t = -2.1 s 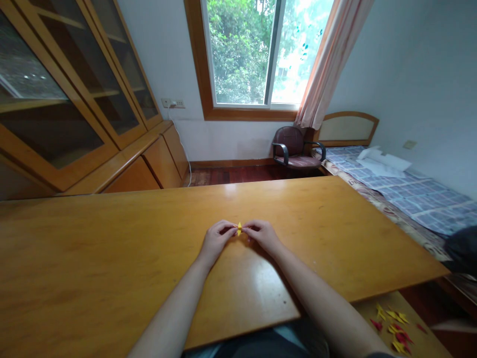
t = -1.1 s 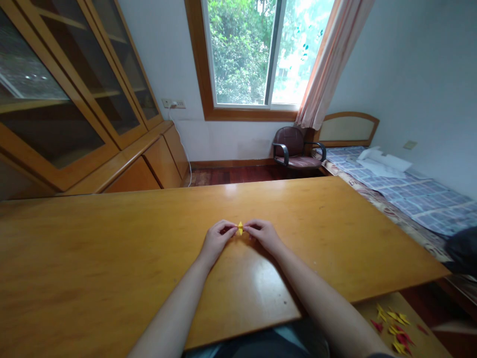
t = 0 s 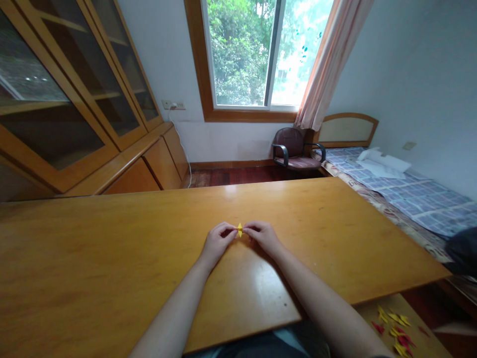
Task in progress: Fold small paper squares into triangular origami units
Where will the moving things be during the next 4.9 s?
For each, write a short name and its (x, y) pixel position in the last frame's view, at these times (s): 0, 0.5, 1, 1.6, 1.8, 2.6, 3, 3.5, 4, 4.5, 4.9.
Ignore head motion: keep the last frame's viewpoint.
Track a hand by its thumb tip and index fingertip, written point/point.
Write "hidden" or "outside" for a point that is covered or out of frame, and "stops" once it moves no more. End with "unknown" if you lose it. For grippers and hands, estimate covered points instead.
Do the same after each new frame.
small yellow origami paper: (240, 230) (240, 229) (239, 229) (239, 230) (239, 230) (225, 218) (215, 214) (213, 213) (236, 227) (239, 231) (240, 232)
left hand: (237, 231)/(237, 233) (237, 231)/(237, 233) (236, 232)/(237, 234) (236, 232)/(236, 234) (236, 232)/(236, 234) (222, 222)/(223, 223) (213, 220)/(213, 222) (213, 219)/(211, 221) (232, 230)/(233, 233) (236, 232)/(237, 234) (237, 233)/(238, 235)

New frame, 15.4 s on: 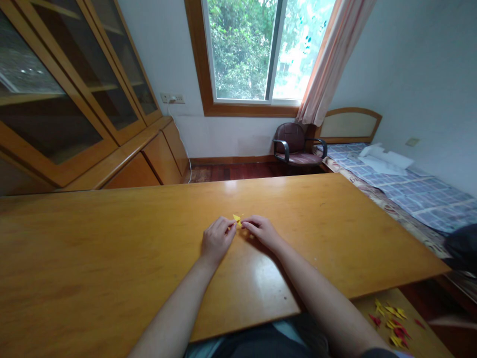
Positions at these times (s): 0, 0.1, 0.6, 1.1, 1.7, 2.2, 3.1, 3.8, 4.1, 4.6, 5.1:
small yellow origami paper: (238, 221) (239, 222) (243, 220) (241, 228) (241, 229) (240, 229) (241, 229) (240, 227) (240, 229) stops
left hand: (234, 225)/(235, 226) (237, 227)/(237, 228) (231, 223)/(234, 220) (238, 226)/(239, 231) (239, 228)/(239, 234) (239, 228)/(239, 234) (239, 227)/(238, 234) (237, 227)/(237, 233) (238, 227)/(238, 233) stops
right hand: (243, 223)/(241, 227) (243, 224)/(241, 228) (246, 222)/(245, 228) (242, 227)/(245, 234) (243, 228)/(245, 233) (243, 228)/(245, 233) (244, 227)/(245, 231) (243, 229)/(242, 225) (244, 230)/(242, 228) (245, 234)/(244, 230) (247, 233)/(244, 229)

